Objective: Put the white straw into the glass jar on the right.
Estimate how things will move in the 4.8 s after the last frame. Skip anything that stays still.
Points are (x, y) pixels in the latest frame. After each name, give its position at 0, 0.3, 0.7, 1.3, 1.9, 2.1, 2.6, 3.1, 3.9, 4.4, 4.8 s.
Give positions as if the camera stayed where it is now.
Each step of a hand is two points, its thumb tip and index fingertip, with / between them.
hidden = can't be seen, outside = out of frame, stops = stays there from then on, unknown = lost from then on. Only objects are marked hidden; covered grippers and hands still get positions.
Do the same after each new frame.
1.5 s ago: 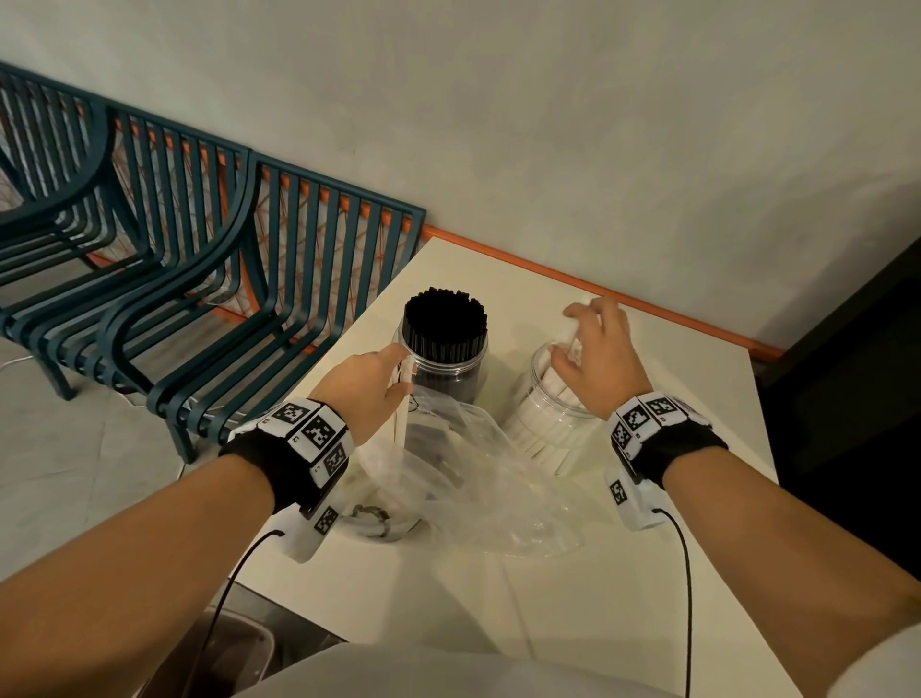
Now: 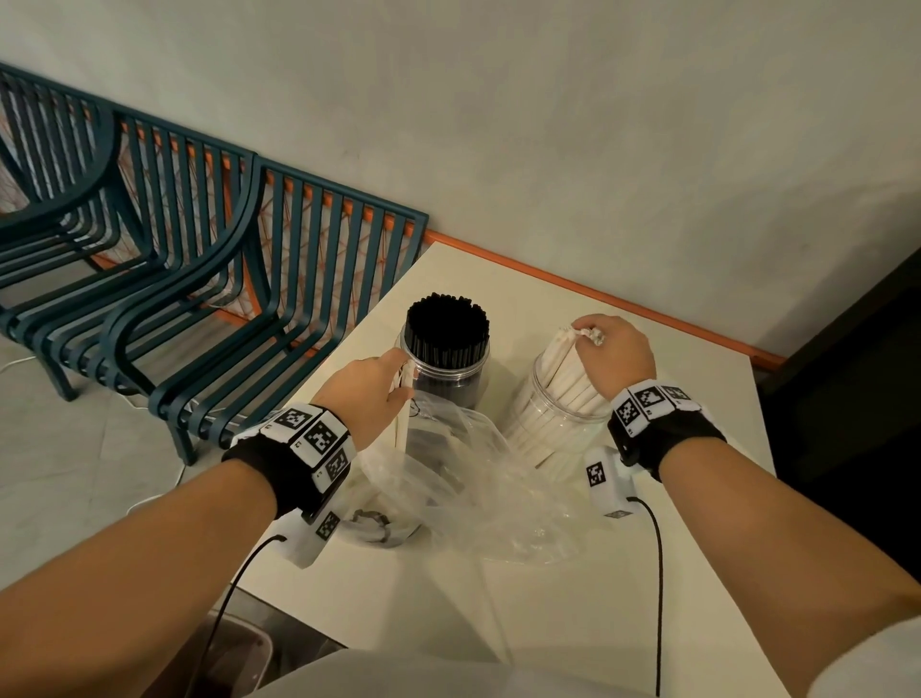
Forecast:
bundle of white wrapped straws: (404, 409) (402, 409) (406, 409) (404, 404) (404, 400) (425, 391) (628, 338) (654, 318) (643, 316) (593, 352) (581, 350)
clear plastic bag with JX logo: (469, 475) (469, 476) (470, 474) (461, 475) (405, 470) (410, 469) (514, 498) stops
left hand: (408, 381)/(405, 367) (408, 382)/(404, 365) (412, 383)/(409, 362) (414, 389)/(405, 351) (395, 401)/(391, 371) (405, 388)/(400, 377) (502, 397)/(518, 378) (531, 410)/(554, 378) (527, 426)/(559, 397) (538, 397)/(543, 373) (557, 376)/(548, 349)
right hand: (586, 336)/(573, 325) (563, 333)/(572, 311) (531, 316)/(559, 352) (485, 357)/(491, 322) (367, 426)/(391, 379) (385, 397)/(400, 379) (648, 278)/(661, 277) (681, 252)/(695, 249) (671, 246)/(688, 240) (583, 328)/(629, 300) (557, 380)/(590, 354)

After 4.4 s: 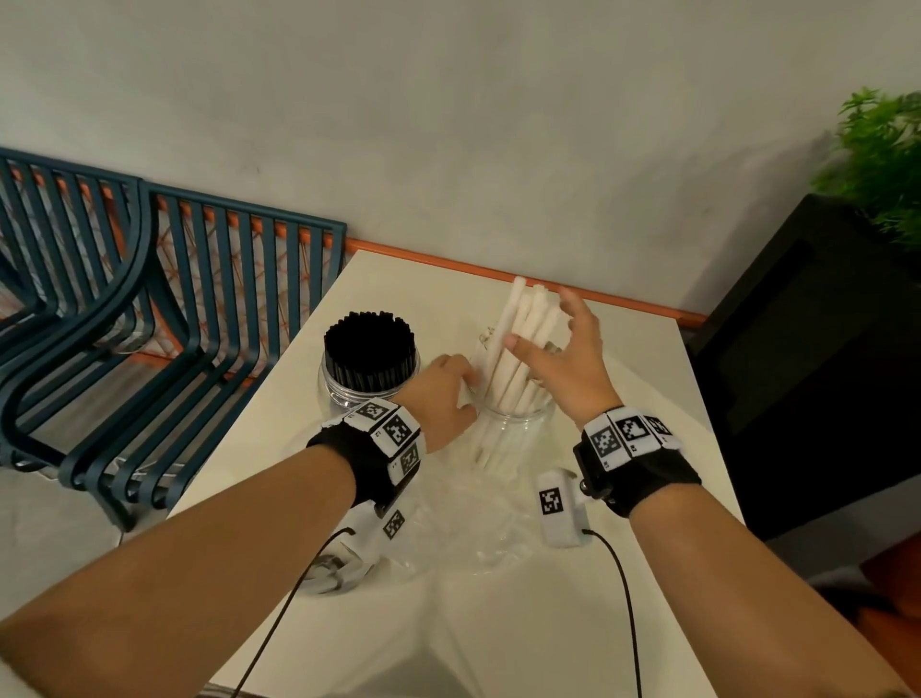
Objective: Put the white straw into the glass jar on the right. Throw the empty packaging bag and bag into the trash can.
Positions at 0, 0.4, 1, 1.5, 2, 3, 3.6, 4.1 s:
bundle of white wrapped straws: (518, 353) (510, 349) (516, 356) (503, 386) hidden hidden hidden hidden
clear plastic bag with JX logo: (458, 518) (458, 518) (458, 518) (458, 518) (458, 518) (458, 518) (418, 502) (443, 497)
left hand: (473, 406)/(475, 380) (489, 380)/(478, 352) (510, 354)/(516, 287) (484, 360)/(502, 343) (478, 381)/(485, 346) (296, 438)/(271, 418) (339, 449)/(334, 462) (313, 440)/(315, 426)
right hand: (502, 332)/(546, 293) (489, 385)/(520, 351) (509, 364)/(539, 295) (514, 394)/(514, 346) (491, 389)/(549, 329) (495, 521)/(481, 501) (515, 504)/(501, 509) (572, 472)/(563, 475)

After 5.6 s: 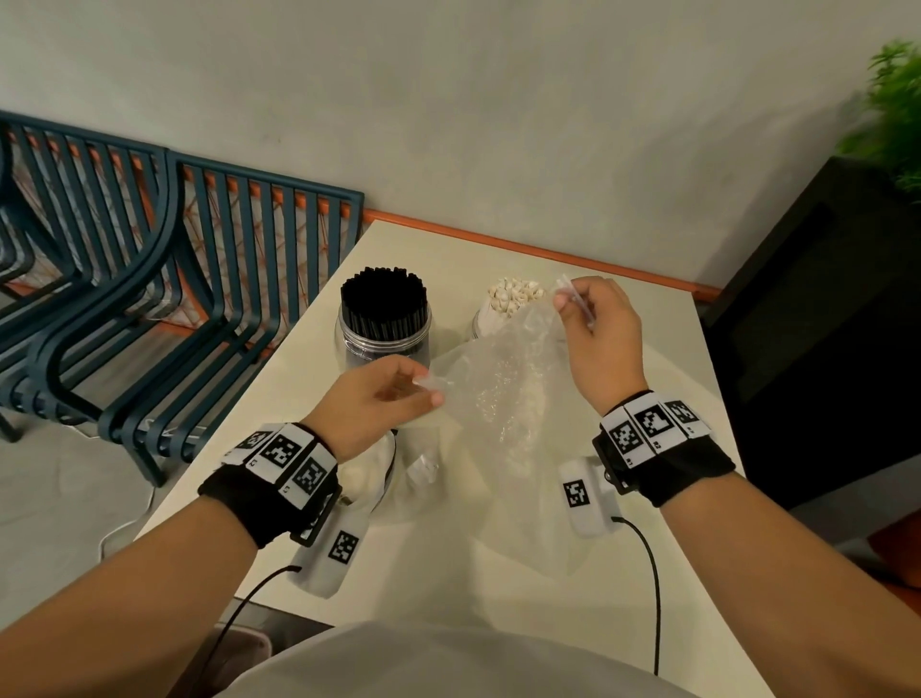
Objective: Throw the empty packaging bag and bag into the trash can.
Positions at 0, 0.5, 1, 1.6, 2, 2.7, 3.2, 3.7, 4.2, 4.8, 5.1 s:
clear plastic bag with JX logo: (518, 425) (519, 411) (517, 367) (478, 353) (496, 358) (491, 345) (490, 340) (494, 333) (492, 288) (476, 317) (478, 366)
left hand: (442, 398)/(433, 378) (375, 344)/(373, 342) (449, 366)/(423, 328) (346, 318)/(356, 328) (390, 399)/(371, 320) (356, 399)/(359, 398) (377, 384)/(350, 327) (395, 355)/(376, 332) (440, 296)/(451, 261) (480, 321)/(468, 302) (478, 412)/(474, 317)
right hand: (563, 294)/(561, 297) (636, 263)/(631, 267) (674, 256)/(665, 267) (569, 367)/(592, 326) (619, 367)/(628, 351) (537, 468)/(527, 419) (561, 412)/(574, 352) (589, 350)/(594, 341) (523, 370)/(537, 301) (461, 366)/(511, 285) (502, 386)/(493, 369)

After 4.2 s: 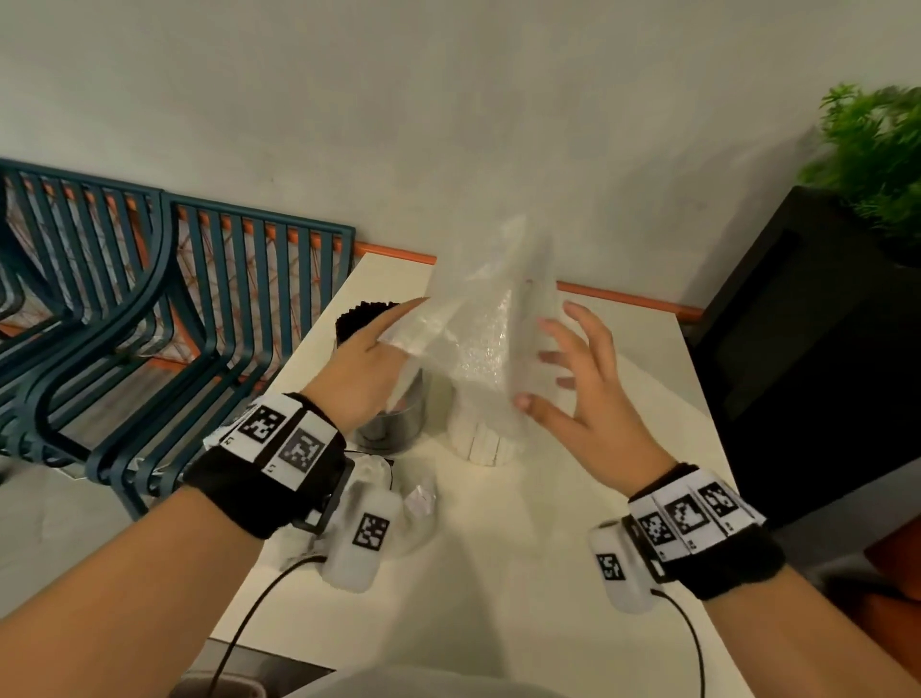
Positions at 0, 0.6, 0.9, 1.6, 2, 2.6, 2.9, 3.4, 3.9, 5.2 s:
clear plastic bag with JX logo: (482, 324) (468, 351) (471, 397) (464, 367) (429, 349) (449, 348) (451, 342) (405, 376) (393, 549) hidden
left hand: (433, 332)/(442, 299) (472, 356)/(460, 337) (474, 443)/(466, 350) (430, 350)/(425, 342) (458, 347)/(452, 334) (447, 347)/(437, 308) (447, 356)/(441, 295) (434, 376)/(408, 341) (405, 558)/(418, 520) unknown
right hand: (515, 401)/(526, 334) (456, 398)/(500, 318) (496, 416)/(487, 399) (513, 349)/(515, 327) (459, 410)/(440, 364) (510, 363)/(499, 324) (476, 362)/(493, 345) (441, 410)/(423, 396) (385, 582)/(395, 518) unknown

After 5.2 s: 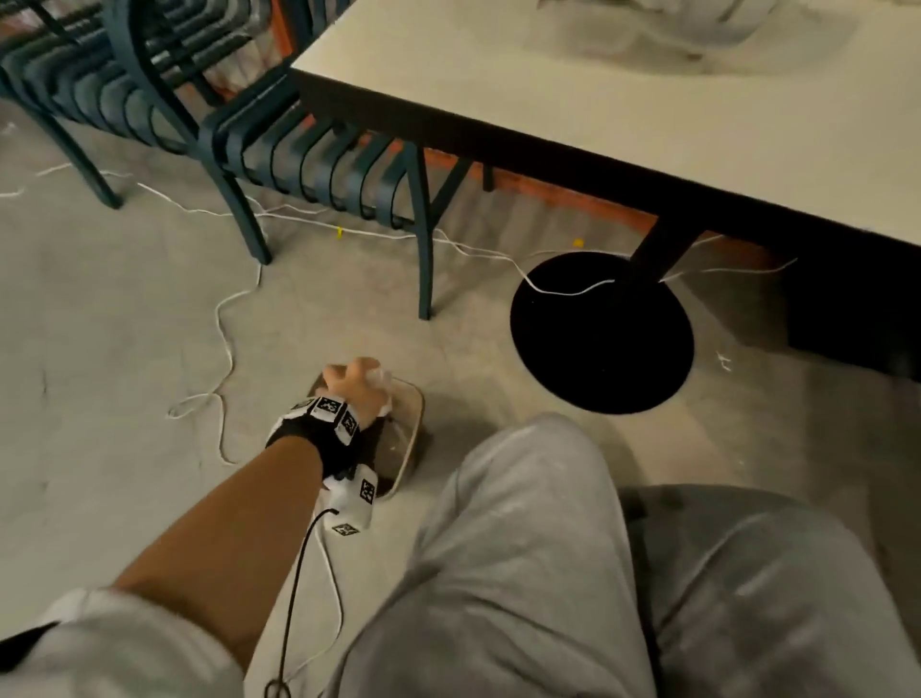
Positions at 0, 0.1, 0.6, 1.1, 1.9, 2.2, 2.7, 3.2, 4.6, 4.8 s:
frosted bag with black lettering: (691, 22) (691, 22) (691, 22) (691, 22) outside outside outside outside outside outside

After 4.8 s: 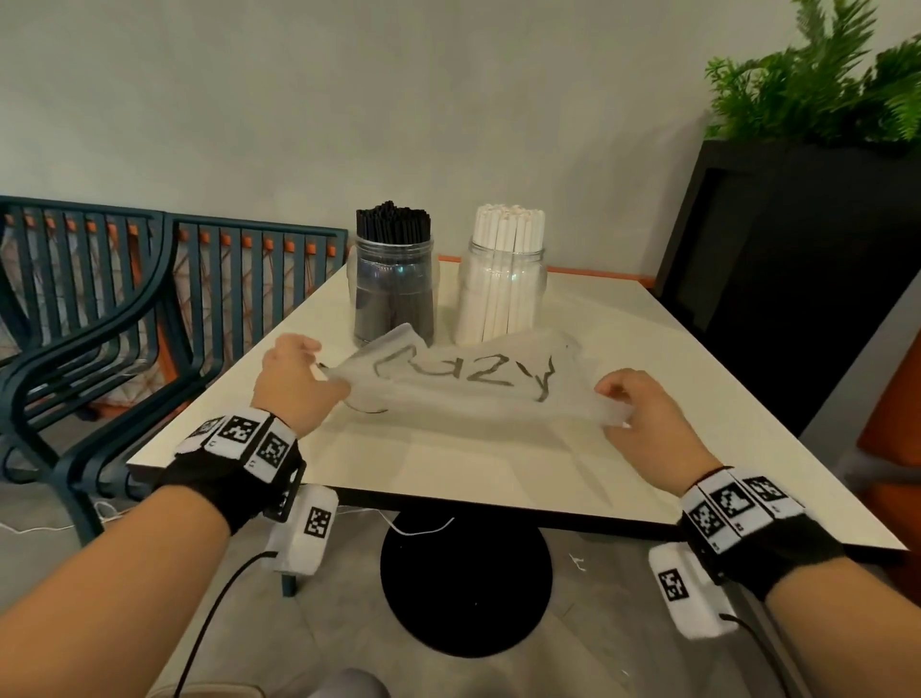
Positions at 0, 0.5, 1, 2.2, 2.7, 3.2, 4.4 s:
frosted bag with black lettering: (468, 379) (453, 407) (444, 379) (463, 381) (455, 377) (487, 415) (405, 441)
left hand: (342, 382)/(318, 349) (435, 450)/(421, 410) (444, 387)/(410, 378) (440, 352)/(459, 356) (454, 391)/(460, 359) (465, 411)/(474, 380) (465, 434)/(454, 433)
right hand: (607, 425)/(597, 392) (515, 493)/(498, 378) (505, 380)/(504, 378) (516, 375)/(502, 364) (503, 384)/(526, 344) (515, 401)/(524, 384) (484, 502)/(435, 461)

